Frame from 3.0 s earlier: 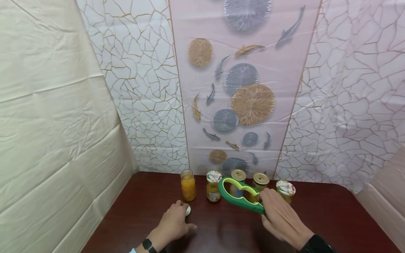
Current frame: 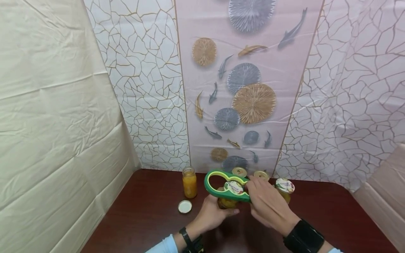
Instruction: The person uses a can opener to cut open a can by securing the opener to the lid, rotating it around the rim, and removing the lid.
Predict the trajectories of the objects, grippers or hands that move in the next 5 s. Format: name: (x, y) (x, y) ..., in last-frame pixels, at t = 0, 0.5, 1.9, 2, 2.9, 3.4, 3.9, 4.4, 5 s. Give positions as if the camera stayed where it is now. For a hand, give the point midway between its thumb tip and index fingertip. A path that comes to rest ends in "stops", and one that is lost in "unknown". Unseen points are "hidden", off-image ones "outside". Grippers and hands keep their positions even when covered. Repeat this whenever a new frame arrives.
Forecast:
green and yellow jar opener: (230, 188) (229, 189) (231, 193) (232, 194) (232, 200) (233, 201) (233, 200) (240, 199) (238, 198)
short glass jar of yellow pickles: (228, 202) (228, 203) (231, 206) (231, 207) (233, 213) (235, 216) (235, 215) (226, 213) (221, 209)
white patterned jar lid: (234, 187) (234, 188) (237, 193) (238, 194) (237, 198) (239, 201) (240, 199) (246, 199) (245, 199)
left hand: (238, 197) (239, 199) (243, 202) (244, 203) (240, 208) (241, 211) (241, 211) (233, 212) (229, 207)

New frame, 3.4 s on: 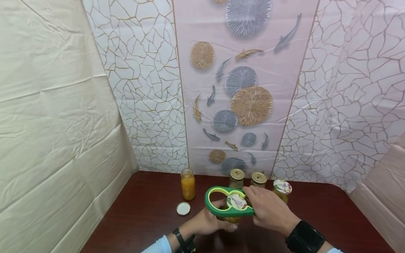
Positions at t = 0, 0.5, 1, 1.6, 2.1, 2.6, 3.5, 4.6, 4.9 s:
green and yellow jar opener: (231, 202) (231, 201) (238, 200) (236, 199) (238, 200) (239, 200) (239, 205) (244, 208) (244, 212)
short glass jar of yellow pickles: (233, 216) (233, 216) (224, 214) (219, 210) (214, 209) (213, 209) (212, 208) (214, 191) (213, 187)
white patterned jar lid: (237, 202) (238, 200) (244, 200) (243, 200) (243, 200) (244, 200) (244, 204) (249, 208) (249, 212)
left hand: (239, 212) (239, 212) (231, 213) (227, 209) (222, 206) (220, 204) (222, 206) (220, 192) (219, 187)
right hand: (250, 199) (250, 197) (257, 196) (256, 196) (257, 197) (258, 197) (258, 201) (263, 205) (262, 207)

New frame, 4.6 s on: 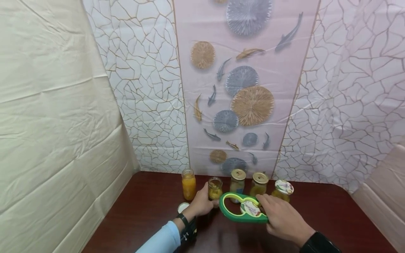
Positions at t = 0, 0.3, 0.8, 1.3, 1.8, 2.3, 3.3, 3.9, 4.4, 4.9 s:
white patterned jar lid: (251, 209) (251, 212) (250, 212) (251, 212) (255, 209) (257, 209) (248, 214) (244, 212) (244, 211) (243, 215)
left hand: (221, 192) (220, 187) (219, 187) (219, 188) (215, 193) (217, 207) (244, 209) (246, 202) (246, 201) (248, 203)
right hand: (264, 205) (264, 208) (263, 208) (264, 208) (269, 207) (271, 207) (260, 212) (257, 210) (255, 208) (262, 206)

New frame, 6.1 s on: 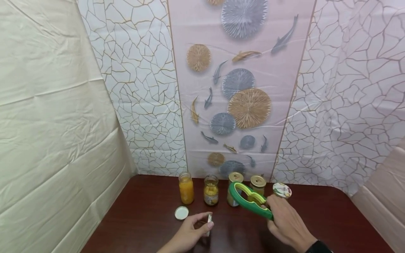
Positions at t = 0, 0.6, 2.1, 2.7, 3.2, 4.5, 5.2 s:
green and yellow jar opener: (252, 201) (251, 201) (248, 206) (251, 204) (250, 206) (265, 195) (265, 195)
white patterned jar lid: (209, 224) (210, 226) (211, 224) (212, 219) (212, 216) (206, 214) (206, 214)
left hand: (217, 216) (219, 227) (218, 227) (220, 220) (220, 218) (213, 230) (233, 204)
right hand: (273, 211) (273, 213) (269, 217) (272, 215) (271, 216) (285, 209) (285, 208)

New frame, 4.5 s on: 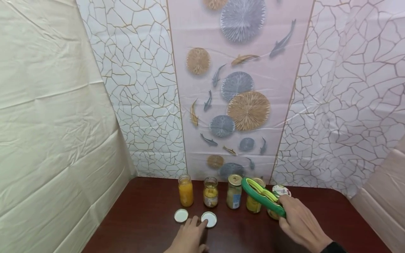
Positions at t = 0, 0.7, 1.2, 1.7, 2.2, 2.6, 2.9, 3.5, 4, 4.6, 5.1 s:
green and yellow jar opener: (264, 197) (264, 196) (265, 197) (262, 196) (257, 196) (244, 194) (240, 193) (238, 195) (239, 196) stops
glass jar with blue label: (234, 193) (234, 193) (235, 192) (234, 193) (233, 194) (236, 207) (236, 208) (236, 211) (237, 211) stops
gold metal jar lid: (235, 180) (235, 180) (235, 179) (235, 180) (234, 181) (240, 190) (241, 190) (242, 192) (244, 194) (244, 197) (244, 198)
left hand: (213, 232) (233, 206) (238, 187) (240, 188) (241, 190) (243, 199) (244, 200) (245, 201) (247, 202) (245, 204) (245, 205)
right hand: (284, 211) (285, 210) (285, 208) (282, 209) (276, 205) (269, 199) (265, 197) (262, 199) (263, 200) (262, 203) (263, 204)

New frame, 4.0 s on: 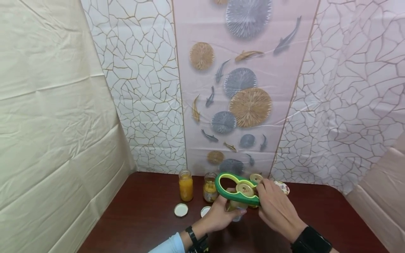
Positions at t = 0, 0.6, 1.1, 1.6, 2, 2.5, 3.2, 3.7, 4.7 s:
green and yellow jar opener: (240, 191) (240, 193) (240, 194) (241, 196) (243, 199) (247, 201) (250, 200) (254, 202) (255, 205)
glass jar with blue label: (238, 207) (238, 208) (238, 209) (238, 211) (243, 216) (245, 219) (241, 214) (232, 201) (230, 193)
gold metal jar lid: (246, 190) (245, 193) (246, 194) (247, 197) (249, 199) (253, 201) (256, 199) (260, 203) (260, 206)
left hand: (247, 198) (246, 200) (246, 201) (246, 202) (248, 206) (250, 209) (248, 208) (238, 197) (233, 188)
right hand: (264, 195) (262, 198) (263, 199) (264, 201) (264, 200) (265, 201) (270, 201) (274, 205) (273, 210)

